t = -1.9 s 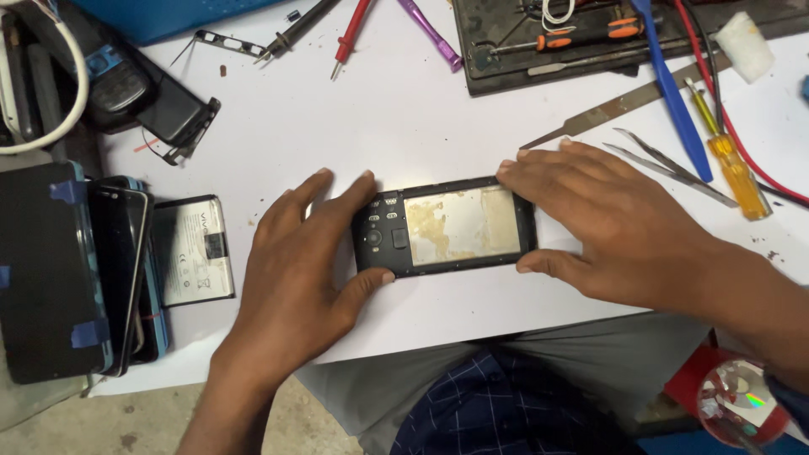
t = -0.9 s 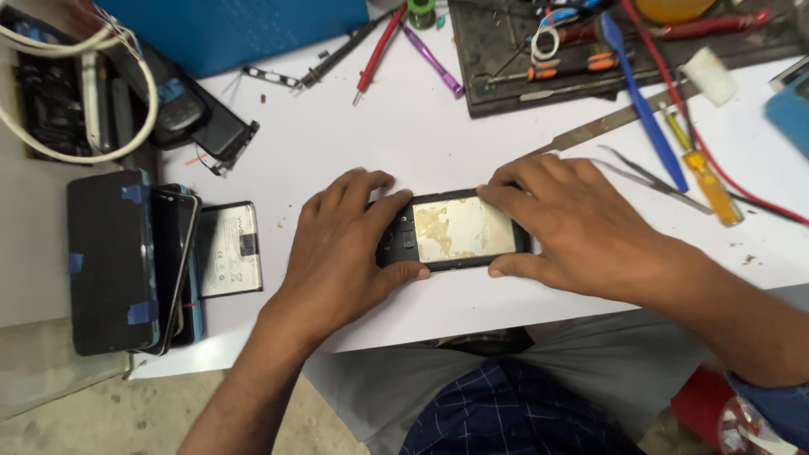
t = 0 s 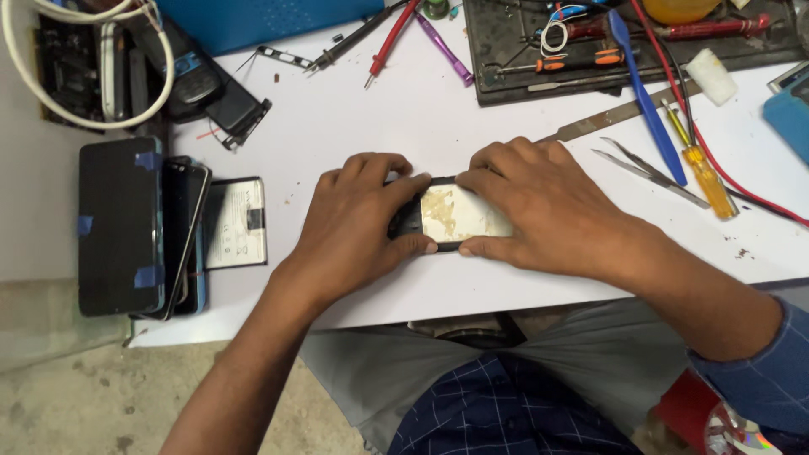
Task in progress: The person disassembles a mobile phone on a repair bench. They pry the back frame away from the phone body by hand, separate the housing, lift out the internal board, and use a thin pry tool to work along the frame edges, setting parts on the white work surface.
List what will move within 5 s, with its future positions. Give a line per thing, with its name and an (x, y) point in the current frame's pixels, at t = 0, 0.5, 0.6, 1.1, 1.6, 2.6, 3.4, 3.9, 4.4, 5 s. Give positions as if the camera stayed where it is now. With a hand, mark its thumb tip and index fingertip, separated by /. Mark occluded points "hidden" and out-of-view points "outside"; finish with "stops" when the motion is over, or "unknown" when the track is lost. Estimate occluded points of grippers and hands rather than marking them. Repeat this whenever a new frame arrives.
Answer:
black smartphone without back cover: (449, 212) (452, 215) (449, 222) (456, 257) (456, 261) (473, 271) (467, 263) (482, 264) (495, 239) (488, 247)
left hand: (428, 252)/(423, 182) (426, 258)/(419, 173) (427, 253)/(419, 193) (415, 278)/(412, 248) (411, 275)/(412, 260) (440, 287)/(438, 275) (454, 271)/(449, 264) (475, 275)/(473, 260) (456, 250)/(455, 231) (483, 290)/(470, 224)
right hand: (469, 255)/(465, 176) (478, 254)/(469, 168) (477, 261)/(473, 184) (481, 271)/(490, 242) (479, 274)/(487, 253) (537, 288)/(549, 278) (500, 277)/(506, 259) (532, 282)/(536, 265) (546, 268)/(561, 210) (514, 259)/(522, 230)

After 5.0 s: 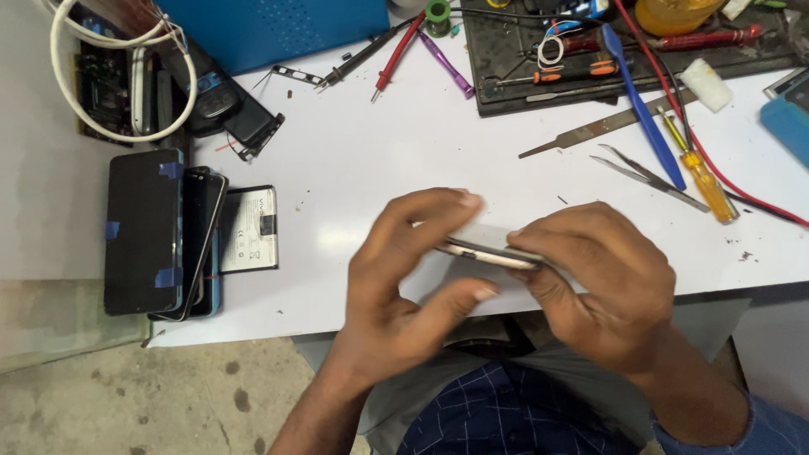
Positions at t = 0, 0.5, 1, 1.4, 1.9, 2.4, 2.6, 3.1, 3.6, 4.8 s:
black smartphone without back cover: (487, 248) (461, 243) (461, 248) (460, 250) (476, 251) (463, 245) (468, 244) (484, 260) (474, 270) (474, 255)
left hand: (481, 288)/(468, 224) (389, 256)/(397, 244) (398, 264)/(401, 253) (421, 274)/(417, 256) (423, 271)/(420, 260) (465, 271)/(461, 248) (475, 260)/(479, 245) (527, 299)/(515, 274) (464, 309)/(462, 301) (417, 267)/(418, 252)
right hand: (513, 260)/(520, 232) (469, 257)/(476, 237) (465, 260)/(472, 247) (463, 267)/(469, 256) (530, 266)/(536, 250) (514, 268)/(523, 256) (528, 272)/(535, 242) (530, 298)/(545, 270) (499, 318)/(509, 283) (490, 271)/(495, 249)

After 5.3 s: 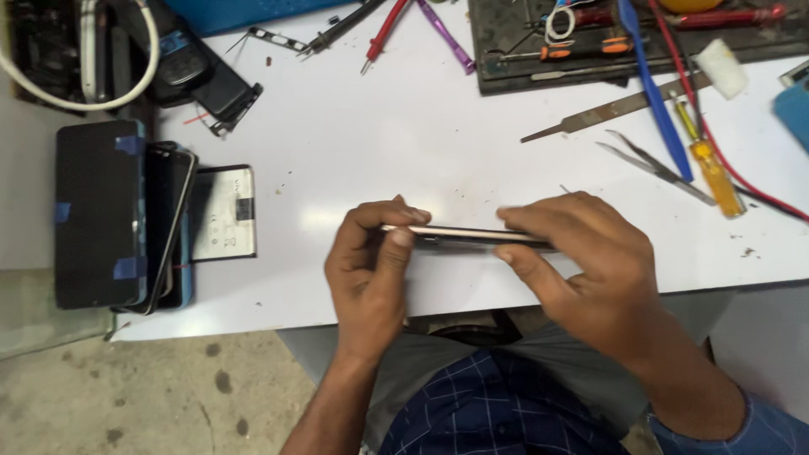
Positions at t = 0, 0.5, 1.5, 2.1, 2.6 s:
black smartphone without back cover: (470, 235) (479, 205) (461, 206) (477, 201) (448, 206)
left hand: (404, 232)/(407, 225) (394, 216)/(390, 187) (451, 239)/(455, 226) (345, 221)/(290, 175) (328, 224)/(302, 196)
right hand: (502, 253)/(511, 219) (562, 215)/(546, 209) (487, 282)/(532, 179) (497, 267)/(532, 165) (481, 264)/(485, 169)

